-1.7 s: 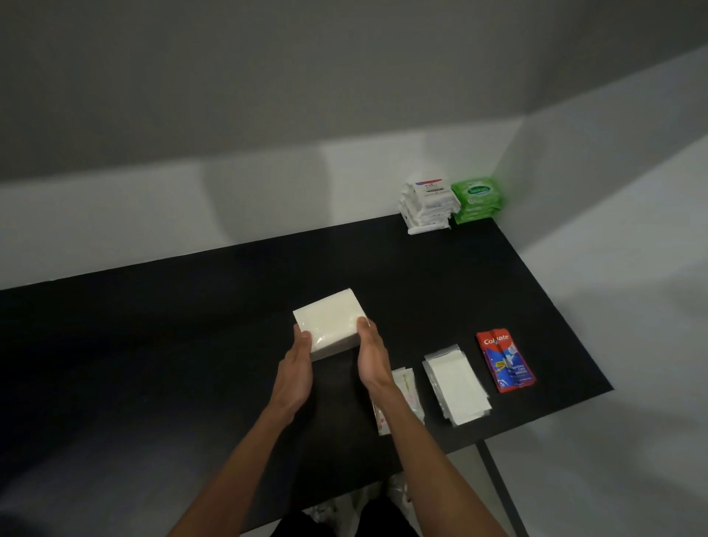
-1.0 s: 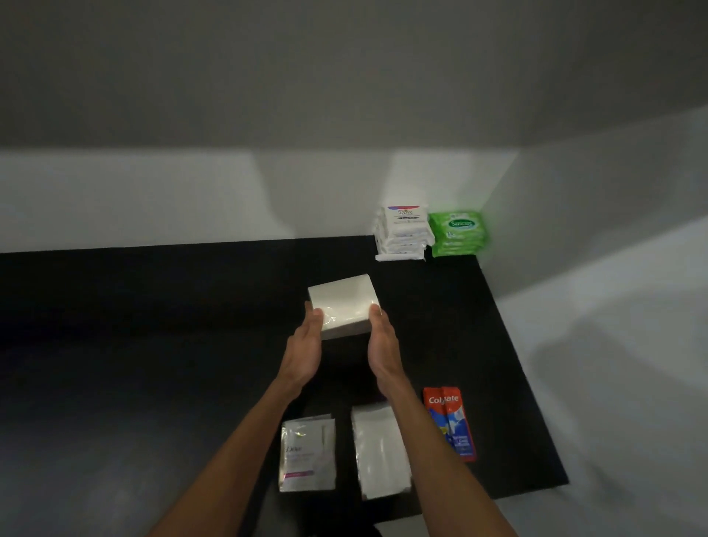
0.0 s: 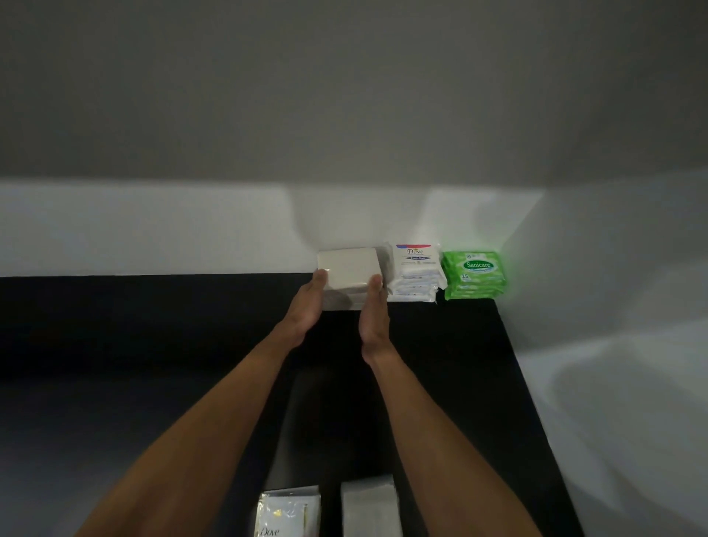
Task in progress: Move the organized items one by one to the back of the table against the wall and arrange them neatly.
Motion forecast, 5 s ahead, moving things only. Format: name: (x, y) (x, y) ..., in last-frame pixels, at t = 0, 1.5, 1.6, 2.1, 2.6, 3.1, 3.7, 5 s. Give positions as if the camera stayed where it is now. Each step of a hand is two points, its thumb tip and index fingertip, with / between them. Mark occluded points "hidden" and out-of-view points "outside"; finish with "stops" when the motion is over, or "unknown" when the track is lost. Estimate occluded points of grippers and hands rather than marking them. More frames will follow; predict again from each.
bunch of thin white tissue packets: (371, 513) (371, 513) (371, 513) (371, 513) (371, 513) (371, 513) (371, 513) (346, 400)
left hand: (324, 270)/(334, 284) (330, 260)/(336, 269) (330, 261)/(335, 269) (328, 263)/(336, 274) (324, 264)/(332, 276) (311, 370)/(312, 352) (282, 530)/(289, 504) (333, 431)/(319, 407)
right hand: (378, 275)/(367, 275) (381, 272)/(375, 270) (381, 272)/(374, 271) (381, 270)/(375, 273) (382, 273)/(375, 282) (362, 348)/(360, 338) (364, 523)/(377, 489) (358, 427)/(359, 412)

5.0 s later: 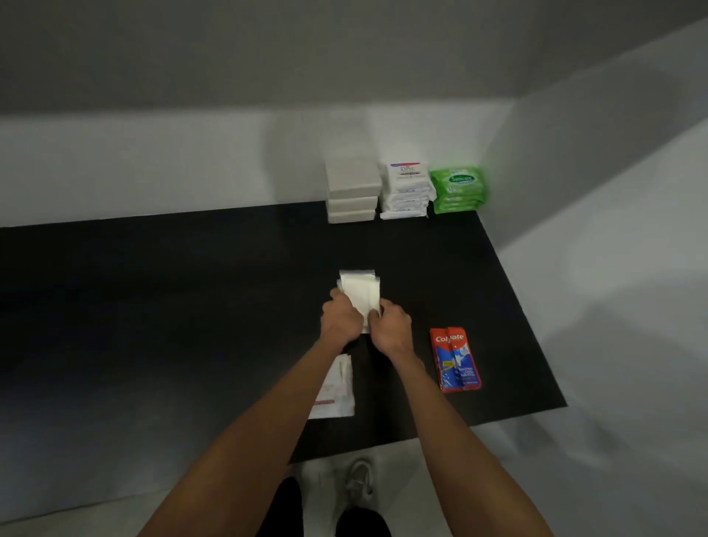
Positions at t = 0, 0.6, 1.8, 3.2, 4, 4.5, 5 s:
bunch of thin white tissue packets: (360, 298) (291, 269) (295, 218) (297, 215) stops
left hand: (354, 312)/(340, 299) (275, 270)/(269, 260) (285, 220)/(281, 204) (293, 231)/(286, 205) (292, 235)/(280, 202) (298, 229)/(292, 212) (294, 234)/(285, 206)
right hand: (373, 311)/(372, 303) (295, 271)/(303, 256) (298, 234)/(304, 208) (302, 224)/(308, 205) (301, 225)/(305, 206) (308, 222)/(308, 208) (317, 229)/(315, 199)

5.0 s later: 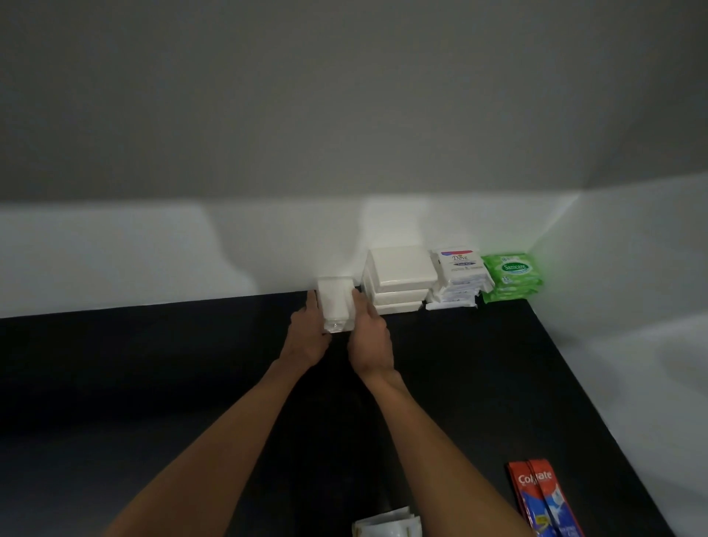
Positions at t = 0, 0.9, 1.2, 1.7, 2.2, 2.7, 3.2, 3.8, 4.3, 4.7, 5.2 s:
bunch of white Dove sachets: (388, 526) outside outside (348, 533) (276, 454) (269, 422) (274, 362) (277, 310) (277, 303) (284, 302) (286, 300)
left hand: (330, 332)/(320, 298) outside/(344, 522) outside outside/(318, 532) (283, 498)/(269, 446) (263, 458)/(262, 411) (272, 391)/(266, 350) (281, 342)/(270, 306) (280, 330)/(268, 297) (283, 328)/(277, 301) (287, 324)/(283, 304)
right hand: (359, 327)/(357, 290) (430, 531)/(435, 503) outside (369, 523)/(383, 502) (300, 447)/(302, 437) (284, 460)/(291, 406) (291, 387)/(298, 347) (292, 341)/(296, 305) (295, 333)/(297, 295) (298, 335)/(298, 306) (297, 334)/(301, 302)

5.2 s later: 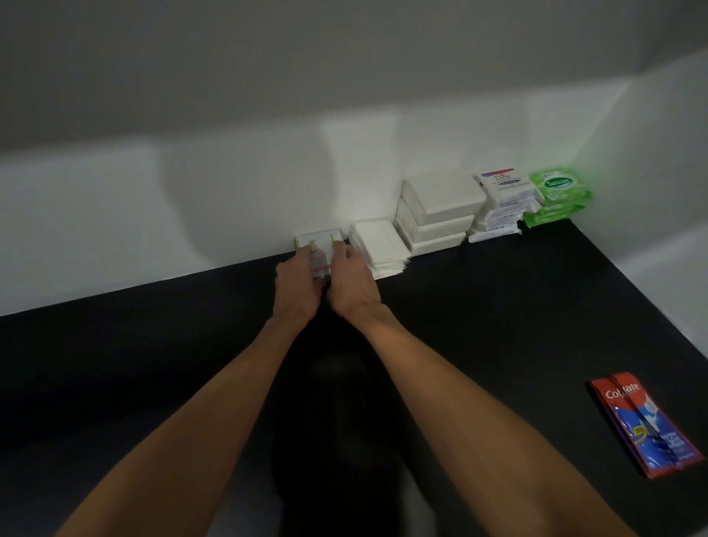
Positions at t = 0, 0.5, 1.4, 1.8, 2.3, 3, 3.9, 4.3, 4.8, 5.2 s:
red and blue Colgate sachets: (646, 424) (646, 424) (646, 424) (645, 426) (566, 423) (445, 450) (311, 376) (273, 316) (266, 281) (267, 279)
left hand: (326, 276)/(317, 256) (327, 280)/(316, 252) (471, 408)/(470, 374) (585, 458)/(588, 434) (537, 442)/(537, 408) (473, 535)/(445, 460) (320, 420)/(312, 381) (278, 350)/(276, 324) (271, 316)/(265, 294) (273, 311)/(269, 292)
right hand: (339, 286)/(337, 251) (342, 277)/(337, 245) (618, 396)/(626, 378) (641, 438)/(648, 410) (565, 442)/(577, 413) (461, 464)/(467, 426) (341, 427)/(328, 362) (296, 348)/(286, 302) (282, 307)/(279, 276) (276, 310)/(270, 277)

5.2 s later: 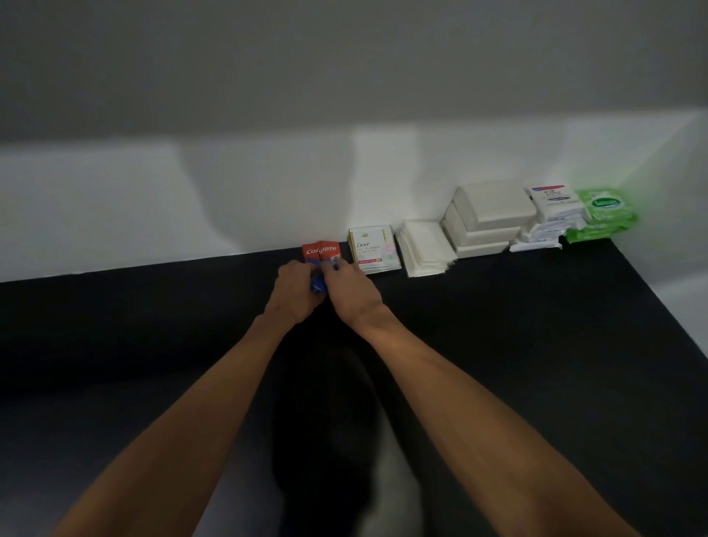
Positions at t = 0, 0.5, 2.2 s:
left hand: (325, 295)/(322, 278) (330, 295)/(324, 278) (331, 298)/(320, 263)
right hand: (328, 295)/(324, 264) (332, 297)/(330, 262) (327, 273)/(335, 283)

